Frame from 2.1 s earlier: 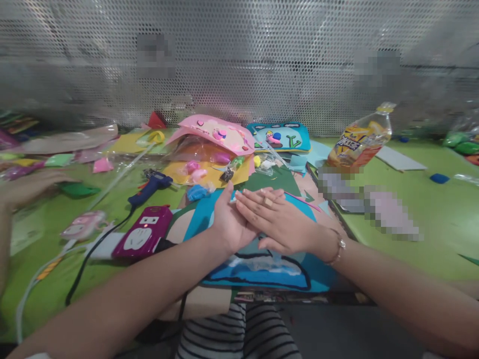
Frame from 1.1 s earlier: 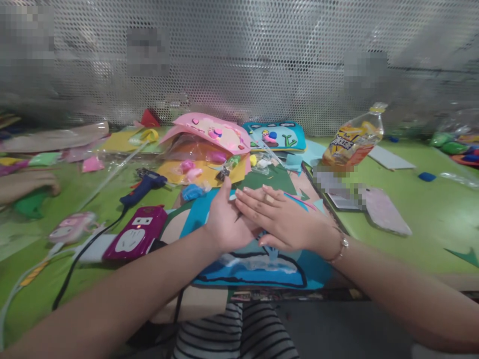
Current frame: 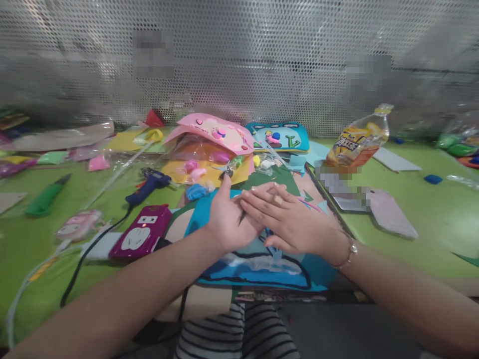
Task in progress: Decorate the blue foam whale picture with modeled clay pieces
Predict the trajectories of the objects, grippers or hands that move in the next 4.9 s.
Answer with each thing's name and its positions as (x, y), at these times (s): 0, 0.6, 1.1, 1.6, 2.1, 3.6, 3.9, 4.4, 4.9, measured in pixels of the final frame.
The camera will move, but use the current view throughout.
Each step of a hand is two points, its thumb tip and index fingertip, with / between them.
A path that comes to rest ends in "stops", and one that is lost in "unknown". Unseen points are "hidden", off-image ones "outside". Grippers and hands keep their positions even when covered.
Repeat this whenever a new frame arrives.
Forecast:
left hand: (229, 173)/(274, 181) (233, 176)/(273, 184) (227, 172)/(272, 180) (234, 173)/(273, 181) (229, 169)/(271, 178) (237, 172)/(276, 183) (236, 174)/(277, 185) (242, 176)/(278, 188) (236, 173)/(276, 185)
right hand: (261, 252)/(240, 205) (258, 260)/(238, 210) (259, 263)/(237, 214) (258, 266)/(234, 218) (258, 264)/(233, 220) (258, 269)/(234, 222) (259, 266)/(233, 220) stops

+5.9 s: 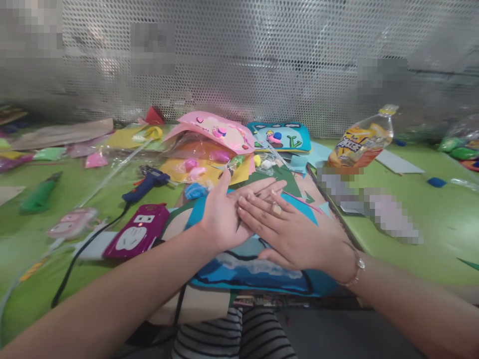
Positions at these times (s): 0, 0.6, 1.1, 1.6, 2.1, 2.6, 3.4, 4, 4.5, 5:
thin black clay strand: (239, 222) hidden hidden (240, 225) (241, 225) (241, 230) (242, 219) (243, 212) stops
left hand: (234, 172)/(273, 181) (239, 175)/(278, 186) (242, 176)/(278, 189) (245, 180)/(282, 194) (245, 180)/(281, 194) (244, 177)/(281, 189) (243, 177)/(278, 187) (237, 174)/(275, 183) stops

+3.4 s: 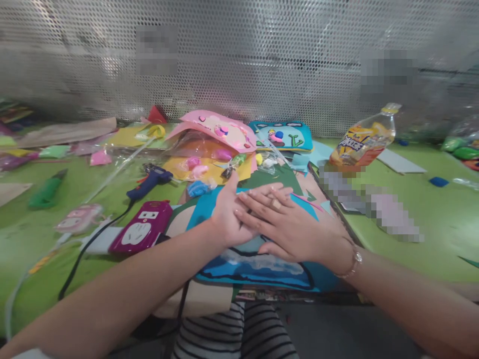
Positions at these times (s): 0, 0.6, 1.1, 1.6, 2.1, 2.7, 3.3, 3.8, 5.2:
thin black clay strand: (245, 216) (245, 209) (246, 209) (246, 209) (244, 219) (255, 216) (248, 211) (246, 211) (242, 215)
left hand: (245, 174)/(280, 184) (240, 171)/(277, 180) (240, 171)/(279, 181) (240, 173)/(278, 179) (241, 176)/(279, 188) (248, 178)/(292, 190) (229, 173)/(271, 179) (228, 167)/(272, 175) (236, 170)/(273, 177)
right hand: (255, 259)/(234, 213) (254, 256)/(233, 216) (255, 256)/(234, 215) (256, 256)/(235, 214) (260, 251)/(241, 205) (270, 209)/(262, 206) (263, 227)/(247, 199) (260, 248)/(243, 202) (256, 260)/(239, 209)

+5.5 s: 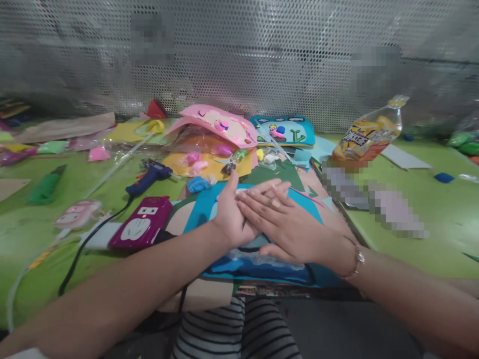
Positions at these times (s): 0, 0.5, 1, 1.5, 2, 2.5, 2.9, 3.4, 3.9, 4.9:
thin black clay strand: hidden hidden hidden (250, 203) (249, 204) (246, 211) (245, 212) (248, 208) (250, 202) (259, 199)
left hand: (240, 168)/(277, 176) (234, 164)/(276, 173) (239, 166)/(277, 174) (239, 166)/(279, 174) (237, 166)/(276, 174) (240, 167)/(277, 173) (238, 163)/(281, 174) (237, 159)/(283, 170) (229, 152)/(280, 167) (232, 153)/(283, 168)
right hand: (255, 259)/(238, 206) (256, 262)/(237, 209) (255, 266)/(235, 211) (256, 266)/(235, 212) (258, 263)/(238, 208) (259, 258)/(241, 204) (261, 254)/(243, 202) (267, 248)/(248, 197) (269, 242)/(253, 193) (272, 238)/(258, 189)

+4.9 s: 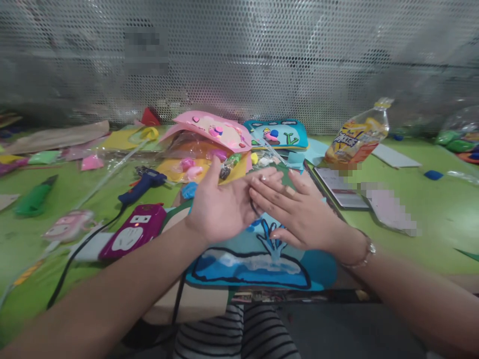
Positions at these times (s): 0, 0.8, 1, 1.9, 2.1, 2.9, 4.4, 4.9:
thin black clay strand: (252, 203) (256, 201) (260, 205) (261, 216) (258, 212) (266, 192) stops
left hand: (224, 158)/(275, 172) (226, 163)/(279, 171) (236, 165)/(284, 179) (265, 180)/(282, 203) (278, 201)/(278, 204) (264, 192)/(261, 193) (261, 183)/(260, 191) (260, 191)/(255, 187)
right hand: (266, 242)/(250, 194) (285, 202)/(267, 174) (278, 196)/(266, 185) (269, 209)/(266, 207) (271, 201)/(268, 200) (271, 194)/(270, 188) (272, 185)/(277, 197) (269, 192)/(271, 190)

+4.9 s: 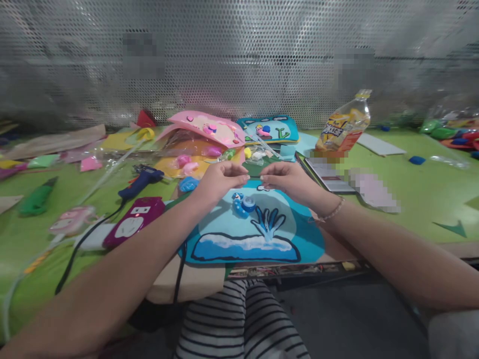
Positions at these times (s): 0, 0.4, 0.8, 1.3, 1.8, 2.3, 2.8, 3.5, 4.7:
left hand: (251, 178)/(246, 175) (242, 178)/(242, 174) (242, 179)/(243, 176) (249, 178)/(247, 177) (242, 176)/(242, 174) (246, 177)/(245, 176) (248, 175)/(249, 180) (251, 183)/(249, 180) (238, 184)/(241, 178)
right hand: (259, 179)/(261, 178) (260, 175)/(259, 173) (256, 180)/(260, 178) (263, 164)/(276, 187) (262, 173)/(269, 178) (259, 181)/(260, 178) (256, 174)/(263, 190) (252, 187)/(257, 183) (250, 182)/(251, 181)

